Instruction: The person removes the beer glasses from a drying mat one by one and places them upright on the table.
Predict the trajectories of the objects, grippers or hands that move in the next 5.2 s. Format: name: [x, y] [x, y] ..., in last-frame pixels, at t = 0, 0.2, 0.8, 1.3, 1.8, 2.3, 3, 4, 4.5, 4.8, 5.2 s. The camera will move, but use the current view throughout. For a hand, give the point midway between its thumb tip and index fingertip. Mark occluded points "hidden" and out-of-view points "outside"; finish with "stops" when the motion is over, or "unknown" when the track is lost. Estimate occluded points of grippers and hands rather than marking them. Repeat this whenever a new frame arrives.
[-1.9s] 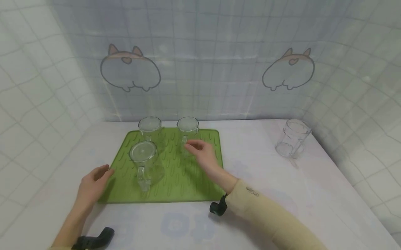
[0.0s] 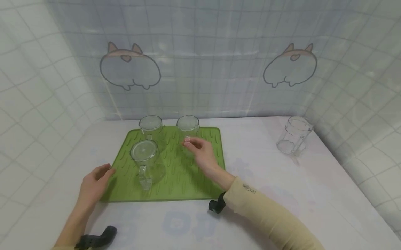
clear glass beer mug: [189, 133] [189, 132] [196, 130] [198, 131] [202, 132] [206, 134] [214, 135] [220, 137] [221, 137] [221, 138] [223, 140]
right hand: [178, 142] [179, 142] [186, 141] [189, 142] [193, 144] [197, 146] [206, 147] [211, 149] [213, 150] [214, 151] [215, 153]

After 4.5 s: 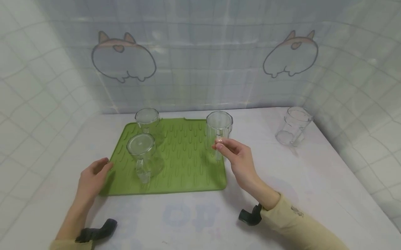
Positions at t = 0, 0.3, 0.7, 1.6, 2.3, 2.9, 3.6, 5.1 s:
left hand: [99, 161] [100, 161] [99, 161] [98, 161] [99, 162] [104, 158] [109, 150] [144, 151]
right hand: [211, 144] [212, 145] [213, 147] [216, 154] [216, 155] stops

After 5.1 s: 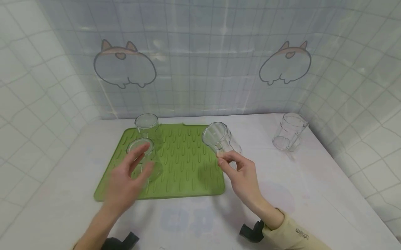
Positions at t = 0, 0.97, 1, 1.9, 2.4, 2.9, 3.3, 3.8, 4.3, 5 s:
clear glass beer mug: [221, 140] [221, 140] [221, 141] [216, 148] [210, 154] [210, 156] [208, 156] [208, 154] [207, 152] [204, 150]
left hand: [144, 154] [180, 158] [181, 158] [188, 159] [186, 158] [186, 160] [185, 160] [183, 159] [181, 157] [177, 156]
right hand: [212, 160] [212, 162] [212, 162] [205, 173] [201, 180] [199, 183] [197, 183] [197, 180] [206, 172] [219, 164]

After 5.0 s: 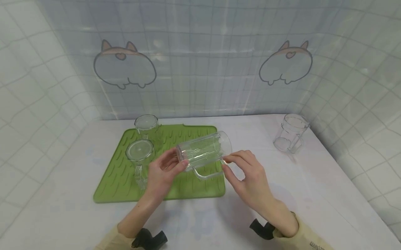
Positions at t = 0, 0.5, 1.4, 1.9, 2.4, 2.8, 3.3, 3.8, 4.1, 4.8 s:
clear glass beer mug: [204, 151] [203, 149] [202, 151] [203, 150] [205, 152] [206, 153] [207, 157] [208, 161] [208, 162] [214, 152]
left hand: [177, 156] [175, 155] [175, 158] [178, 161] [182, 164] [185, 168] [190, 175] [192, 181] [192, 181] [174, 175]

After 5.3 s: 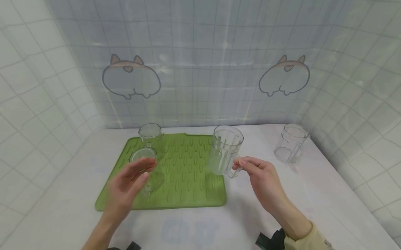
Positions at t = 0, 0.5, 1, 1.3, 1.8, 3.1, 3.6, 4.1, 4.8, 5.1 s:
clear glass beer mug: [225, 150] [232, 145] [244, 139] [250, 140] [257, 141] [269, 142] stops
left hand: [141, 169] [100, 158] [97, 167] [100, 169] [104, 172] [106, 173] [106, 173] [104, 173] [98, 173] [99, 173]
right hand: [231, 164] [238, 157] [247, 150] [252, 150] [260, 150] [270, 150] [270, 148] [274, 147] [276, 146] [270, 147]

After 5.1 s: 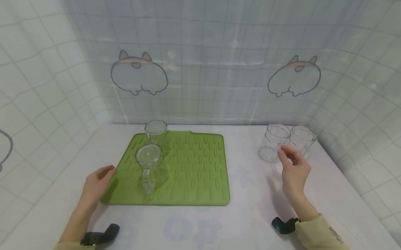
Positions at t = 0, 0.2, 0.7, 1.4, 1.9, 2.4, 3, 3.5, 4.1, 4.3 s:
right hand: [277, 149] [270, 149] [249, 153] [225, 161] [201, 169] [178, 173] [156, 176] [143, 181] [133, 179] [133, 178]

